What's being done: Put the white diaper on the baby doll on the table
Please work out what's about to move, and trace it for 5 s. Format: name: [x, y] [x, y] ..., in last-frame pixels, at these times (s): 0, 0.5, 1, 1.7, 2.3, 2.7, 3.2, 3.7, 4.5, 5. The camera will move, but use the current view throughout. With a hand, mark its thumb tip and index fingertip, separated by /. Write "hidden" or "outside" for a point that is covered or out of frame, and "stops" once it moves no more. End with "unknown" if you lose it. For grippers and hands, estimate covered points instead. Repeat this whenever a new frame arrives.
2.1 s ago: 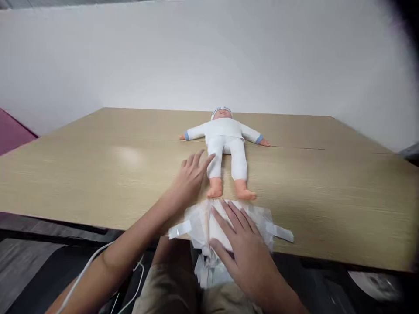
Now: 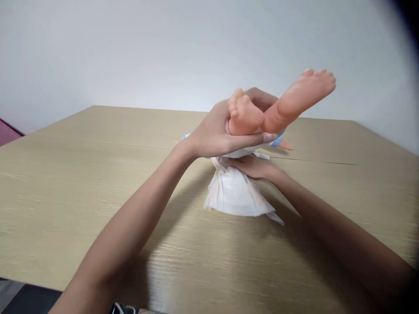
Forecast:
baby doll in white outfit: [244, 140] [241, 139] [233, 147] [233, 147] [235, 172] stops
white diaper: hidden [237, 189] [237, 189] [237, 189] [237, 189] [236, 189] [240, 172] [233, 148] [235, 177] [235, 182]
left hand: [277, 140]/[276, 117] [274, 188]/[279, 159] [206, 204]/[221, 188] [197, 192]/[225, 192] [204, 193]/[226, 192] [222, 203]/[225, 189] [227, 167]/[223, 171] [225, 126]/[223, 130] [219, 139]/[213, 140] [268, 169]/[257, 158]

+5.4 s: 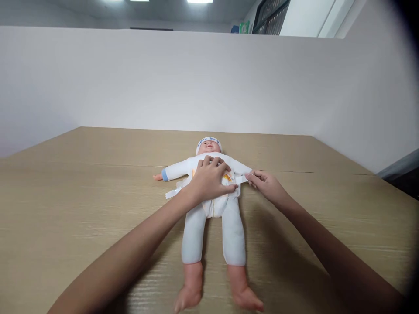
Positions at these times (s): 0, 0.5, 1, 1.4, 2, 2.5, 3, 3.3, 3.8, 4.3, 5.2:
left hand: [237, 187]/[230, 172] [233, 186]/[228, 171] [197, 177]/[197, 167] [185, 188]/[180, 187] [183, 174]/[172, 187] [195, 166]/[193, 181] [197, 176]/[192, 170] [191, 177]/[187, 173] [206, 217]/[202, 213] [212, 214]/[205, 212] [208, 214]/[206, 212]
right hand: [244, 173]/[251, 184] [227, 176]/[227, 173] [232, 195]/[223, 175] [219, 177]/[216, 174] [195, 180]/[203, 178] [193, 174]/[205, 179] [202, 171]/[209, 174] [213, 173]/[213, 175] [222, 211]/[228, 218] [220, 215]/[221, 212] [217, 226]/[218, 213]

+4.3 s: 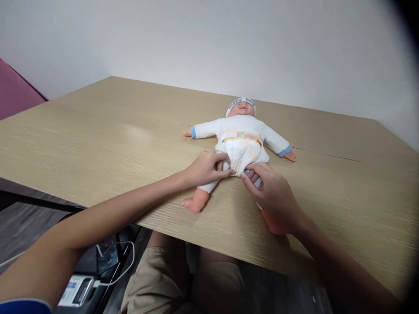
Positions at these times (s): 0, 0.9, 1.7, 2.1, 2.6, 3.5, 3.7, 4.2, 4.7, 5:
left hand: [236, 172]/[228, 169] [232, 171]/[229, 169] [234, 171]/[228, 163] [234, 171]/[228, 157] [234, 170]/[228, 158] [238, 168]/[231, 166] [237, 167]/[230, 163] [236, 168]/[231, 167] [232, 164]/[230, 159] [233, 164]/[230, 159]
right hand: [243, 175]/[243, 173] [239, 182]/[241, 173] [243, 175]/[250, 173] [244, 174]/[249, 172] [248, 174]/[253, 169] [242, 178]/[246, 171] [247, 172]/[254, 169] [248, 174]/[249, 172] [247, 175]/[251, 168] [248, 171]/[255, 166]

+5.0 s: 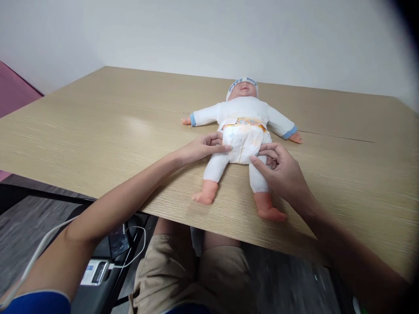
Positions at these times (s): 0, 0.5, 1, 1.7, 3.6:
baby doll in white outfit: [243, 128] [243, 128] [243, 128] [243, 128] outside
white diaper: [244, 141] [242, 142] [241, 141] [242, 139] outside
left hand: [234, 149]/[232, 144] [234, 149]/[231, 149] [232, 145]/[227, 145] [224, 127]/[230, 116] unknown
right hand: [250, 156]/[258, 151] [251, 156]/[253, 157] [254, 152]/[256, 153] [269, 136]/[260, 122] [238, 301]/[227, 277]

